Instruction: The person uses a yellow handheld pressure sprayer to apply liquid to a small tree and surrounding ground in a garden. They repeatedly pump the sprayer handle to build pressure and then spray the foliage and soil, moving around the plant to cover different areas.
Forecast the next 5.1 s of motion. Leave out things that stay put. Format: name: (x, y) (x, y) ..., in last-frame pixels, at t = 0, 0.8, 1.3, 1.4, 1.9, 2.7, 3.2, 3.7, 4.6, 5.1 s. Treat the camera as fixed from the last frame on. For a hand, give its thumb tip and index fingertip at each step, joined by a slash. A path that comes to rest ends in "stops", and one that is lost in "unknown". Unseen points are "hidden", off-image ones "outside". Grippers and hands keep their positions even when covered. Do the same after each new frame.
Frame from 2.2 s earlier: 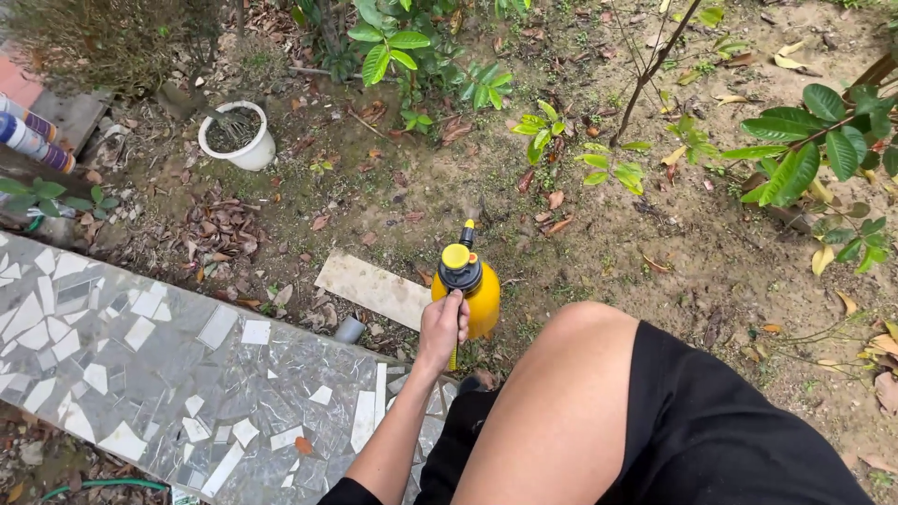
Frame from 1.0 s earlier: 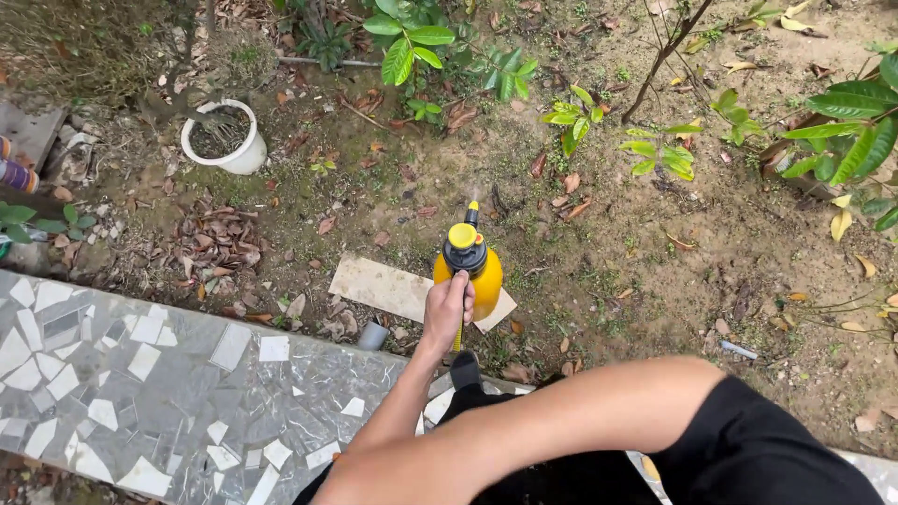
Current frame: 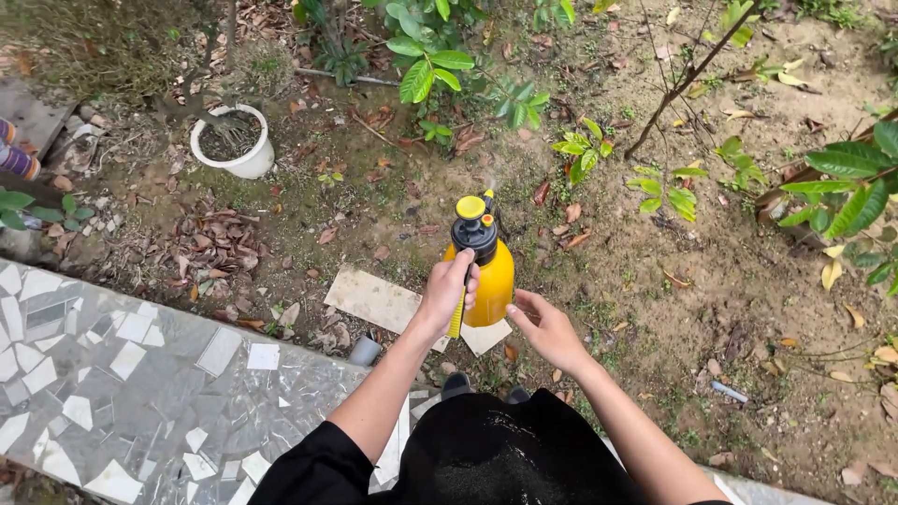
yellow handheld pressure sprayer: (478, 262) (398, 241) (351, 255) (346, 258) (330, 280) (336, 332) (350, 359) (311, 346) (98, 268) (89, 226)
left hand: (472, 250)/(478, 276) (395, 237)/(411, 257) (350, 250)/(370, 267) (342, 253)/(362, 270) (328, 274)/(346, 289) (341, 332)/(358, 348) (352, 358)/(370, 373) (310, 348)/(328, 362) (100, 273)/(115, 290) (91, 239)/(104, 260)
right hand: (508, 308)/(515, 293) (501, 312)/(498, 306) (493, 320)/(488, 319) (491, 321)/(486, 320) (487, 335)/(483, 337) (438, 359)/(436, 362) (423, 370)/(412, 377) (359, 368)/(352, 380) (203, 321)/(202, 328) (211, 295)/(210, 301)

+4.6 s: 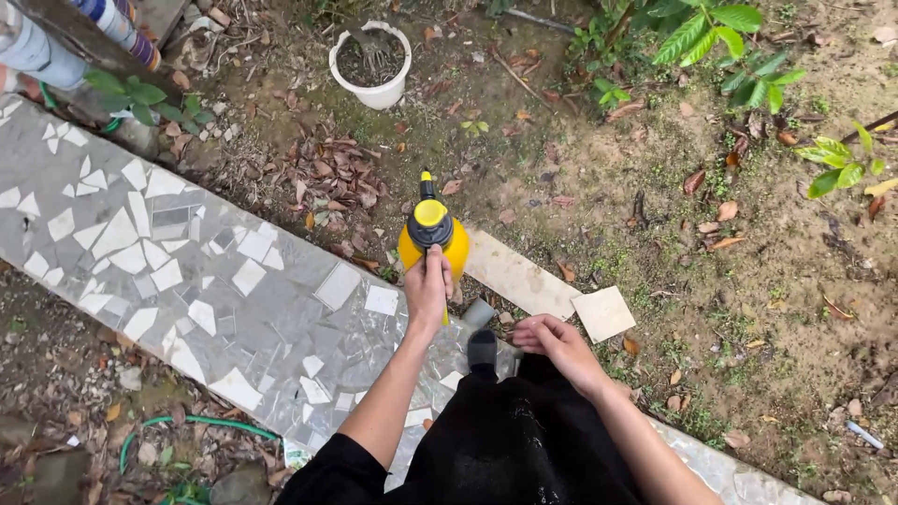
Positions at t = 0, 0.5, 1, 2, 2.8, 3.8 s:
yellow handheld pressure sprayer: (434, 241) (459, 198) (536, 201) (426, 173) (371, 142) (401, 163)
left hand: (436, 249)/(450, 271) (459, 214)/(470, 242) (531, 210)/(538, 237) (424, 180)/(434, 205) (374, 155)/(383, 183) (424, 180)/(415, 185)
right hand: (532, 321)/(517, 324) (550, 295)/(532, 296) (606, 288)/(587, 288) (514, 240)/(500, 247) (347, 143)/(351, 172) (418, 142)/(417, 175)

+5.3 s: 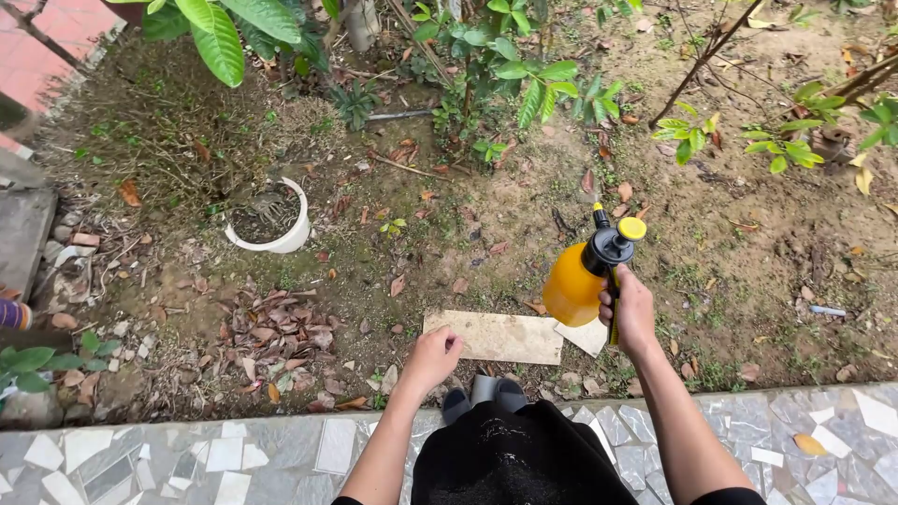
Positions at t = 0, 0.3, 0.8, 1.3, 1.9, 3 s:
yellow handheld pressure sprayer: (586, 272) (600, 273) (560, 268) (492, 277) (414, 300) (489, 273)
left hand: (462, 341)/(459, 348) (466, 345)/(461, 352) (463, 355)/(458, 362) (442, 366)/(438, 374) (415, 385)/(413, 395) (437, 374)/(435, 381)
right hand: (618, 266)/(602, 283) (631, 268)/(612, 285) (590, 261)/(577, 279) (518, 270)/(515, 292) (434, 281)/(437, 305) (513, 254)/(507, 278)

